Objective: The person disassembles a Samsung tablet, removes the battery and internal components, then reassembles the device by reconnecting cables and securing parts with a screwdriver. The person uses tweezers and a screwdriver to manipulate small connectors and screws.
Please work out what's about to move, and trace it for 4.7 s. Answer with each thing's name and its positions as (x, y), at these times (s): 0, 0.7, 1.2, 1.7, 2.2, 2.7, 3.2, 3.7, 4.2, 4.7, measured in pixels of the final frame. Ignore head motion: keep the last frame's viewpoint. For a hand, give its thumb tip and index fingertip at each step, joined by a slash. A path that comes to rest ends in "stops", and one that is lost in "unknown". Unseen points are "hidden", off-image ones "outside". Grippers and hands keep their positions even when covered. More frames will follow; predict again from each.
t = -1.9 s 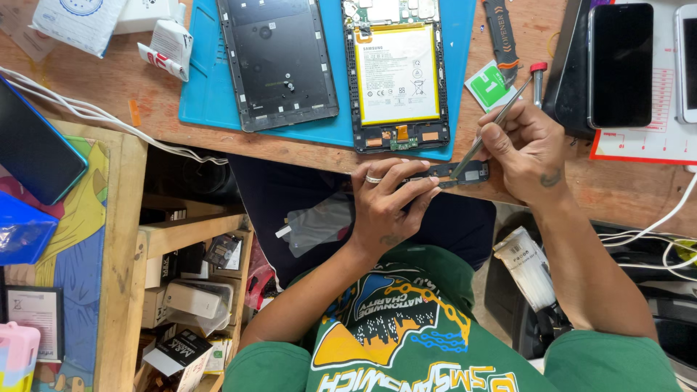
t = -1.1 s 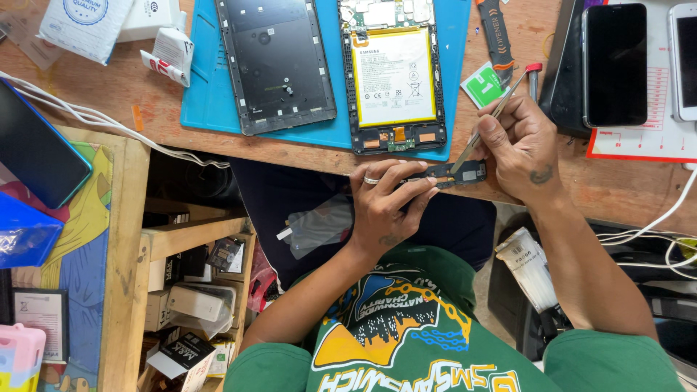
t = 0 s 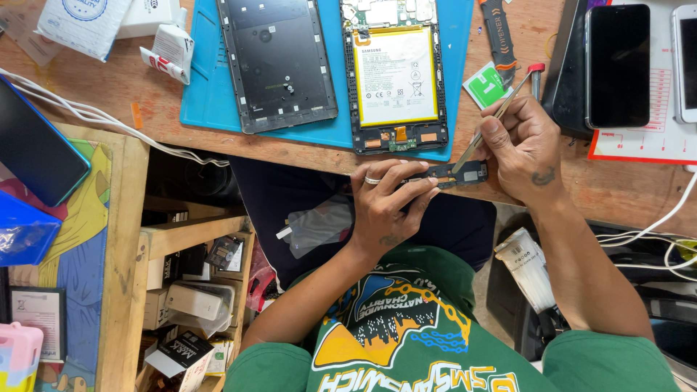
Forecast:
right hand: (486, 121)/(489, 115) (488, 119)/(490, 114) (475, 126)/(482, 123) (467, 134)/(474, 130) (468, 135)/(474, 129) (466, 136)/(474, 131) (482, 121)/(490, 125) (469, 136)/(477, 132) stops

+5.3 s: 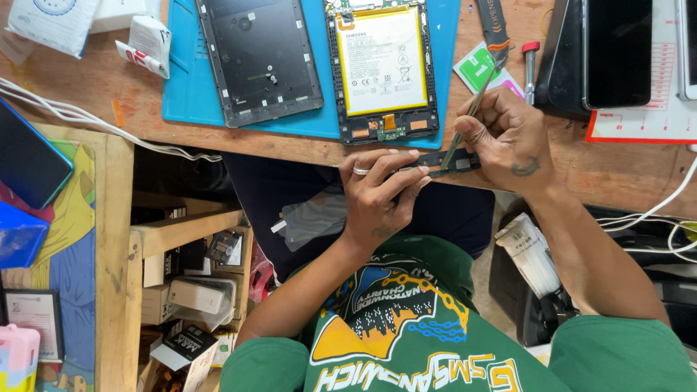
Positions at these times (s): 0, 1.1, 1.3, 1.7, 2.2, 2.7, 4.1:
metal tweezers: (473, 113) (475, 113) (513, 87) (516, 92) (478, 115) (473, 114) (472, 117)
left hand: (427, 180)/(424, 173) (427, 179)/(423, 171) (426, 178)/(422, 170) (428, 177)/(419, 159) stops
right hand: (457, 123)/(465, 116) (463, 119)/(473, 114) (505, 86)/(503, 90) (515, 94)/(507, 94) (468, 118)/(474, 114) (458, 123)/(468, 117) (456, 125)/(466, 120)

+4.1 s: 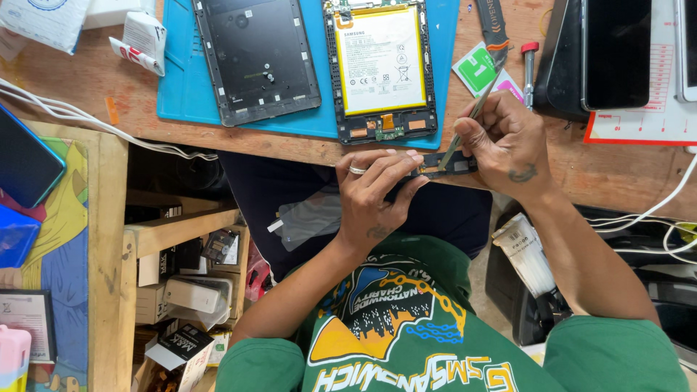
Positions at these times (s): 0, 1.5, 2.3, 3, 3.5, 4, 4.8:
metal tweezers: (472, 118) (486, 108) (462, 110) (459, 114) (457, 116) (457, 114) (468, 99)
left hand: (426, 178)/(418, 160) (416, 180)/(414, 166) (416, 178)/(408, 169) stops
right hand: (456, 125)/(466, 120) (469, 118)/(474, 102) (448, 116)/(451, 108) (444, 124)/(450, 115) (444, 124)/(450, 115) (444, 125)/(450, 117) (449, 105)/(459, 94)

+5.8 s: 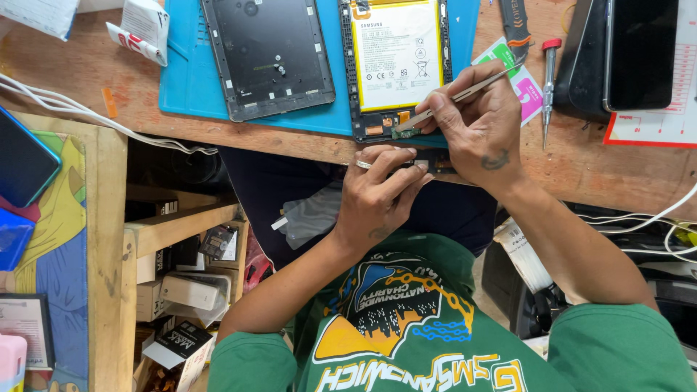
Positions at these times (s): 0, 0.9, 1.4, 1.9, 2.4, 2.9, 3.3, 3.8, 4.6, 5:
metal tweezers: (457, 97) (458, 97) (459, 97) (463, 98) (494, 100) (485, 105) (475, 109) (498, 99) (518, 117) (512, 110)
black plastic speaker housing strip: (430, 161) (431, 161) (432, 162) (433, 161) (434, 160) (434, 161) (434, 161) (435, 161) (445, 168) (446, 164)
right hand: (436, 96)/(455, 87) (435, 97)/(452, 89) (436, 96)/(454, 88) (445, 94)/(463, 85) (473, 100)/(488, 91) (464, 103)/(480, 95) (455, 108)/(473, 99) (479, 95)/(490, 92) (507, 131)/(531, 92) (474, 186)/(493, 146)

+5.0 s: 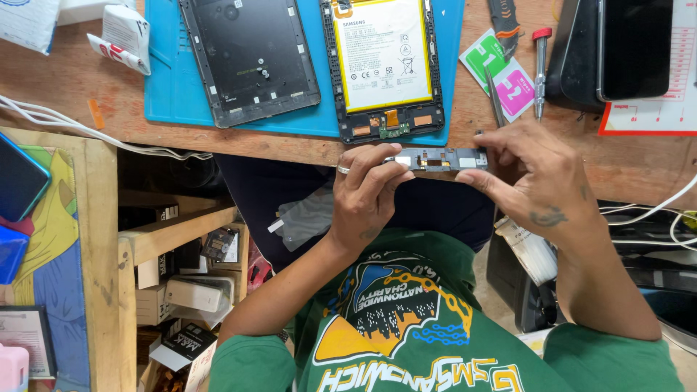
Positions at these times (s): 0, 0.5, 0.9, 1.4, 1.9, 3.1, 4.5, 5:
metal tweezers: (495, 100) (495, 100) (495, 100) (495, 100) (495, 100) (507, 131) (482, 207) (483, 206)
left hand: (410, 171)/(401, 165) (410, 173)/(399, 167) (411, 176)/(398, 169) (413, 176)/(396, 172) (412, 180)/(395, 176) (420, 181)/(417, 169) stops
right hand: (463, 181)/(481, 139) (469, 180)/(487, 150) (470, 184)/(487, 152) (473, 187)/(492, 155) (474, 189)/(492, 156) (501, 138)/(518, 138) (463, 189)/(461, 190) (461, 187)/(461, 187)

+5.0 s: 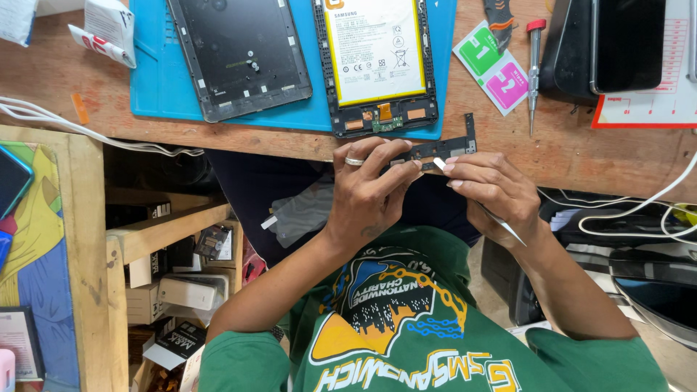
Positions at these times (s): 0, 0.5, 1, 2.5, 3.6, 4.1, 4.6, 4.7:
metal tweezers: (480, 203) (480, 202) (484, 201) (498, 190) (505, 142) (476, 116) stops
right hand: (458, 183)/(458, 183) (455, 180)/(458, 181) (454, 179)/(461, 183) (467, 168)/(481, 171) (463, 155)/(473, 142) (446, 141)/(452, 127) stops

